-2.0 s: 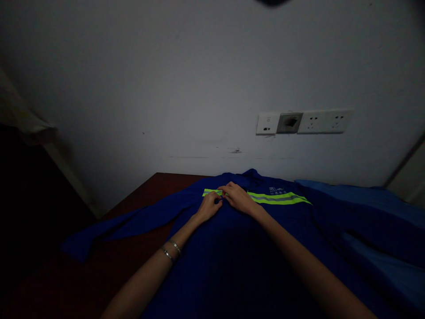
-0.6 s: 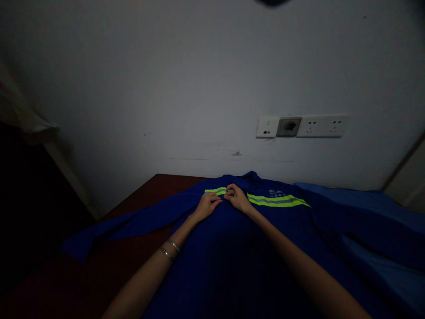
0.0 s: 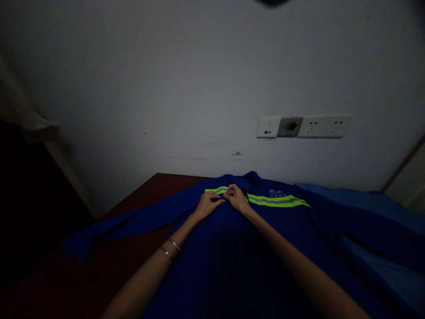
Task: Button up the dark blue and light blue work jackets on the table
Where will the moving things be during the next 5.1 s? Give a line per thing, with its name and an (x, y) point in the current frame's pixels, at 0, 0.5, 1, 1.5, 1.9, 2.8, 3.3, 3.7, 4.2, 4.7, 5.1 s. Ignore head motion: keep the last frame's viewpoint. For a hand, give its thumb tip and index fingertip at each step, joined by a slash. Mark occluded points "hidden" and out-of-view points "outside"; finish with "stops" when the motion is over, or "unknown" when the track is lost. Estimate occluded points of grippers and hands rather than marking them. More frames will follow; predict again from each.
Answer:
left hand: (224, 201)/(223, 200) (221, 202)/(220, 203) (221, 203)/(222, 204) (219, 200)/(221, 198) (216, 206)/(217, 198) (285, 218)/(288, 212) (285, 208)/(288, 210) (280, 197)/(282, 197) (278, 197)/(279, 194) (279, 194)/(280, 197) (282, 196)/(283, 198)
right hand: (225, 195)/(227, 191) (225, 198)/(227, 192) (225, 199)/(227, 193) (235, 188)/(234, 184) (261, 181)/(258, 178) (297, 201)/(292, 201) (305, 199)/(299, 199) (299, 209)/(295, 212) (293, 218)/(293, 220) (292, 216)/(293, 219) (294, 211)/(294, 213)

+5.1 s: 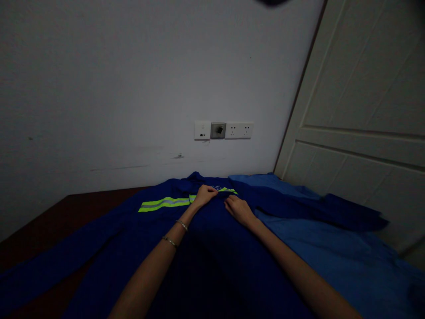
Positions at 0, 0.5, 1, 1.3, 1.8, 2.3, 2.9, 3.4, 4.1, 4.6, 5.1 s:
left hand: (217, 192)/(219, 194) (220, 194)/(221, 195) (220, 194)/(220, 196) (218, 194)/(219, 194) (219, 199)/(222, 199) stops

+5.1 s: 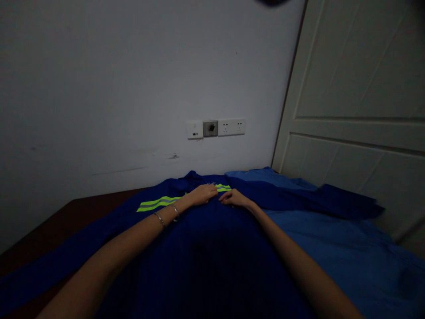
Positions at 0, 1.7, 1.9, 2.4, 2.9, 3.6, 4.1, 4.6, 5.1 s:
left hand: (213, 197)/(217, 198) (214, 200)/(207, 201) (213, 200)/(207, 201) (212, 200)/(212, 202) (213, 199)/(214, 199) (212, 196)/(215, 198) (212, 196)/(214, 198) (212, 196)/(214, 198) (218, 206)/(213, 201)

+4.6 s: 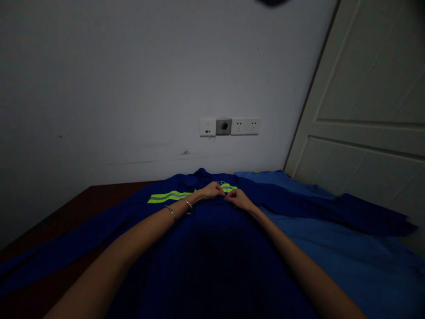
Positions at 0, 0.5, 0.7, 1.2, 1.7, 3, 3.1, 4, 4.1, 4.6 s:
dark blue work jacket with reflective stripe: (200, 240) (198, 242) (197, 243) (196, 243) (197, 243) (197, 243) (197, 242) (196, 252) (196, 252) (199, 267)
left hand: (221, 194)/(223, 196) (226, 205)/(222, 199) (225, 205)/(221, 199) (223, 204)/(222, 201) (222, 203)/(222, 203) (217, 198)/(218, 195) (215, 200)/(215, 195) (181, 178)/(183, 175) (182, 170)/(183, 166) (182, 207)/(185, 201)
right hand: (226, 198)/(226, 200) (227, 200)/(227, 203) (226, 201)/(227, 204) (227, 198)/(227, 201) (229, 199)/(227, 200) (229, 194)/(227, 191) (230, 196)/(228, 192) (219, 200)/(215, 191) (206, 204)/(204, 201) (200, 236)/(199, 226)

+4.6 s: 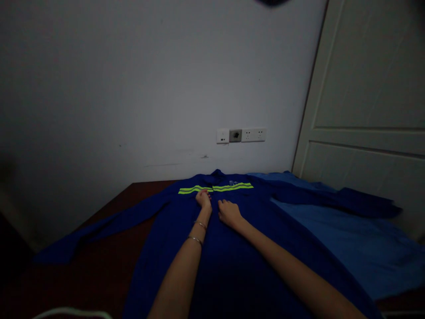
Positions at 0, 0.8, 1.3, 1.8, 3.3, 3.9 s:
left hand: (206, 194)/(207, 190) (217, 207)/(217, 205) (217, 202)/(219, 201) (218, 204)/(219, 204) stops
right hand: (221, 212)/(220, 206) (229, 205)/(228, 204) (228, 201)/(226, 200) (227, 200)/(224, 199) (223, 201)/(220, 200) (223, 202)/(221, 202)

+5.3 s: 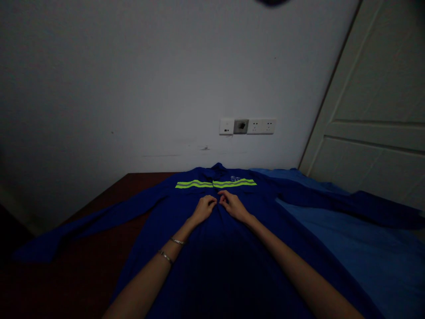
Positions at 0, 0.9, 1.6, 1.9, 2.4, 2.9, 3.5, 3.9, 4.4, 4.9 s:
dark blue work jacket with reflective stripe: (218, 233) (218, 233) (217, 233) (218, 234) (218, 234) (219, 236) (221, 244) stops
left hand: (215, 202)/(219, 202) (216, 203)/(217, 204) (215, 205)/(216, 206) (216, 204)/(216, 205) (218, 206)/(216, 207) (207, 200)/(210, 198) (214, 208)/(219, 204) (215, 223)/(220, 224) (219, 234)/(224, 231) (219, 234)/(223, 230)
right hand: (222, 202)/(217, 194) (223, 204)/(219, 198) (221, 203)/(224, 198) (222, 202)/(226, 197) (221, 203)/(225, 196) (223, 204)/(227, 201) (227, 242)/(226, 231) (228, 242)/(229, 235) (229, 242)/(226, 238) (238, 242)/(233, 235)

